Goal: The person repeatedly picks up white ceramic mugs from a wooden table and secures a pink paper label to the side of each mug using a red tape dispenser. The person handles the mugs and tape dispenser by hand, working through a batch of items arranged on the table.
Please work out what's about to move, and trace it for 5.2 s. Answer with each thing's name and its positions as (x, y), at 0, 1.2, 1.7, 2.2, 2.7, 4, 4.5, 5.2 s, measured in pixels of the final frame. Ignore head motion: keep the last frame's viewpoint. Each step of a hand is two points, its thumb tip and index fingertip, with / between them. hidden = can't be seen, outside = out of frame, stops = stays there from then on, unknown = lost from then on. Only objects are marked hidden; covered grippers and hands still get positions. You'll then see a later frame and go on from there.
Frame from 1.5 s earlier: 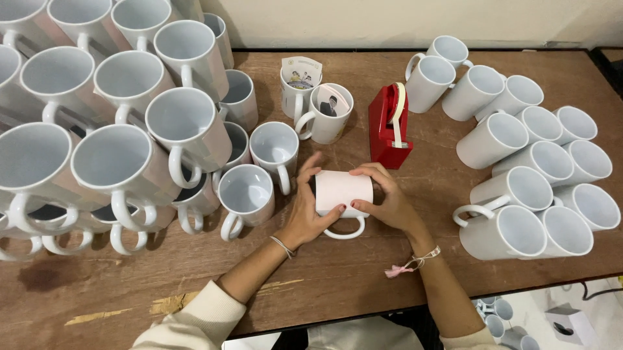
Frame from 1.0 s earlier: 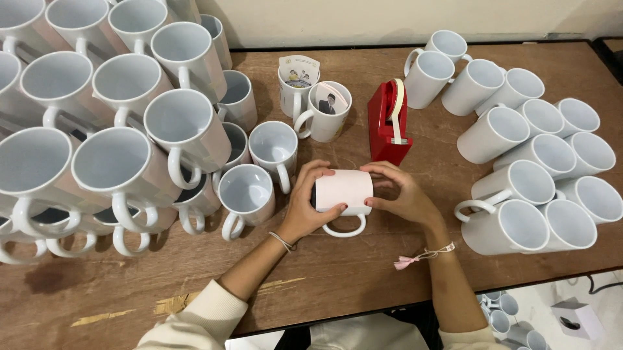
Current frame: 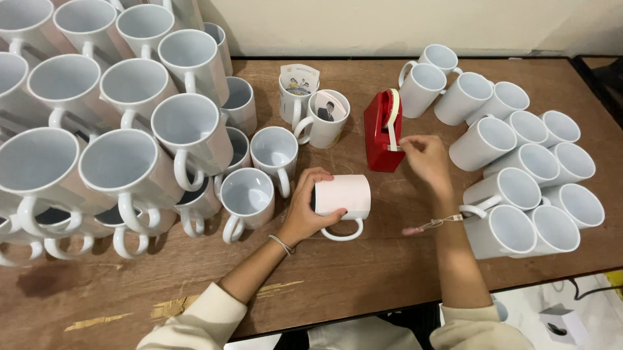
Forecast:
pink paper label: (343, 193) (341, 200) (340, 200) (342, 204) (342, 200) (341, 179) (337, 178) (339, 184)
small piece of tape: (393, 148) (351, 176) (343, 177) hidden hidden hidden hidden hidden
small piece of tape: hidden hidden hidden hidden hidden (396, 163) (351, 186) hidden
left hand: (346, 212)/(330, 179) (345, 220)/(331, 188) (344, 221)/(330, 188) (345, 222)/(333, 191) (345, 220)/(333, 187) (344, 191)/(326, 165) (343, 192)/(326, 166) (342, 197)/(328, 169)
right hand: (402, 140)/(403, 139) (358, 174)/(352, 174) (343, 185)/(344, 181) (342, 180)/(352, 157) (344, 192)/(359, 154) (398, 165)/(400, 164) (348, 189)/(355, 181) (342, 187)/(343, 170)

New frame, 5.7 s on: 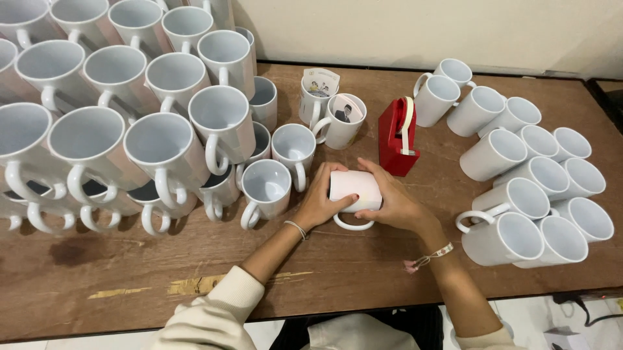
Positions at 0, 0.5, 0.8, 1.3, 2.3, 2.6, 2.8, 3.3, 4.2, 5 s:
white ceramic mug: (354, 192) (321, 166) (280, 150) (270, 139) stops
white ceramic mug: (435, 101) (435, 101) (435, 101) (435, 101) (434, 100) (474, 92) (436, 111) (349, 190) stops
pink paper label with portrait print: (347, 109) (347, 109) (347, 109) (347, 109) (347, 109) (347, 109) (347, 109) (347, 109) (345, 105) (350, 188)
left hand: (356, 199)/(346, 171) (350, 175)/(344, 129) (301, 155)/(303, 121) (367, 163)/(373, 106) (446, 110)/(445, 110) (480, 107)/(477, 98) (436, 140)/(437, 127) (349, 189)/(349, 191) (350, 189)/(348, 196) (332, 190)/(336, 191)
right hand: (355, 220)/(359, 161) (308, 199)/(327, 147) (271, 177)/(298, 132) (350, 153)/(364, 122) (428, 127)/(441, 127) (515, 99)/(499, 90) (473, 100)/(463, 65) (364, 168)/(359, 171) (358, 96)/(358, 98) (364, 188)/(364, 173)

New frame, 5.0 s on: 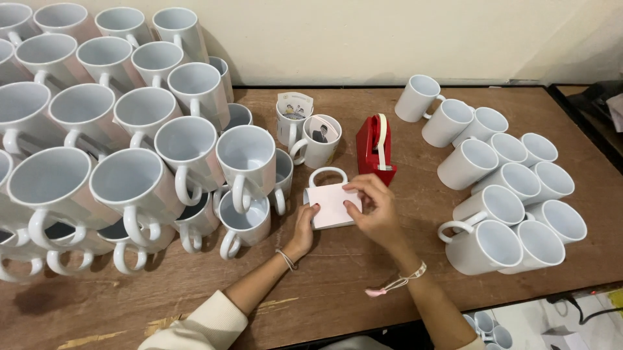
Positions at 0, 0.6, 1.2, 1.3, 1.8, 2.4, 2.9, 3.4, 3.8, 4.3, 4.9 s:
small piece of tape: hidden hidden hidden hidden hidden hidden hidden hidden hidden (385, 163) (386, 179)
left hand: (317, 206)/(321, 207) (343, 217)/(333, 188) (343, 220)/(335, 188) (342, 221)/(335, 188) (345, 224)/(336, 189) (344, 227)/(337, 190) stops
right hand: (346, 204)/(344, 189) (350, 205)/(352, 187) (350, 207)/(350, 187) (350, 207)/(350, 186) (364, 198)/(356, 180) (364, 207)/(357, 182) (364, 210)/(357, 183) (363, 210)/(357, 184) (364, 209)/(358, 184) (385, 167)/(385, 165) (386, 182)/(386, 180)

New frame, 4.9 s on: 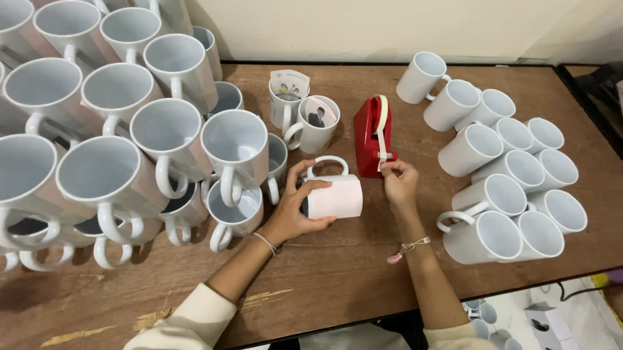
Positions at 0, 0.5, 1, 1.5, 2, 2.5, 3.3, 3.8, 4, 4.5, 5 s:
pink paper label with portrait print: (335, 198) (333, 202) (332, 201) (333, 202) (332, 187) (333, 184) stops
small piece of tape: (382, 165) (356, 189) hidden hidden hidden hidden hidden hidden hidden hidden hidden
small piece of tape: hidden hidden hidden hidden hidden hidden (382, 150) (383, 161) (388, 156) (399, 125) (382, 156)
left hand: (334, 221)/(329, 183) (333, 224)/(328, 186) (333, 223)/(328, 185) (334, 224)/(329, 184) (331, 202)/(303, 164) (332, 195)/(321, 200) (328, 193)/(320, 199) stops
right hand: (382, 168)/(382, 166) (358, 185)/(358, 184) (336, 184)/(357, 166) (335, 181)/(360, 157) (335, 206)/(345, 169) (335, 204)/(344, 165) (378, 151)/(378, 148) (382, 163)/(384, 162) (387, 160)/(390, 158) (405, 135)/(402, 129) (385, 154)/(384, 151)

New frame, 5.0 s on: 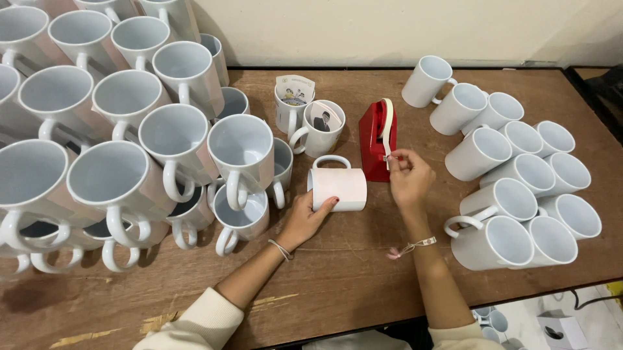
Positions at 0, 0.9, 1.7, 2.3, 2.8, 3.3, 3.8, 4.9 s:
white ceramic mug: (337, 190) (338, 189) (336, 189) (336, 188) (338, 198) (341, 206) (334, 194) (338, 198)
pink paper label with portrait print: (339, 186) (340, 185) (338, 184) (337, 186) (339, 194) (340, 219) hidden hidden
pink paper label with cartoon print: (295, 89) (295, 89) (295, 89) (295, 89) (295, 89) (295, 89) (295, 89) (340, 186)
small piece of tape: (388, 160) (386, 184) (350, 196) hidden hidden hidden hidden hidden
left hand: (335, 196)/(326, 205) (335, 196)/(326, 204) (336, 195)/(328, 203) (333, 191)/(331, 199) (336, 207)/(328, 212) (329, 179)/(333, 193) (328, 206)/(323, 205) (329, 197)/(338, 206)
right hand: (391, 159)/(390, 155) (389, 186)/(399, 162) (349, 192)/(366, 185) (334, 214)/(340, 176) (350, 211)/(346, 187) (350, 235)/(355, 188) (362, 196)/(352, 179) (340, 203)/(333, 194)

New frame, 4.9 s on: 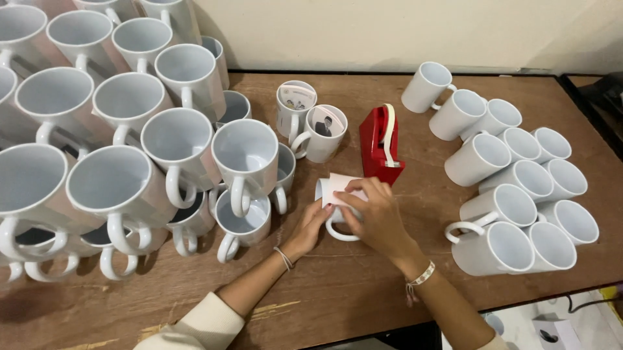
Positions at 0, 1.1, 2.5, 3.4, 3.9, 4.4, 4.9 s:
pink paper label with cartoon print: (344, 190) (353, 200) (352, 200) (351, 202) (352, 200) (352, 203) (349, 205)
small piece of tape: hidden hidden (392, 161) (399, 163) (392, 168) (369, 181) (351, 186)
left hand: (332, 200)/(341, 210) (350, 218)/(343, 183) (350, 217)/(341, 183) (349, 218)/(340, 184) (350, 217)/(341, 183) (349, 224)/(342, 188) (348, 227)/(342, 189)
right hand: (343, 206)/(337, 197) (359, 222)/(362, 179) (400, 155)/(401, 152) (399, 164)/(404, 153) (392, 169)/(391, 163) (371, 181)/(378, 159) (351, 187)/(356, 164)

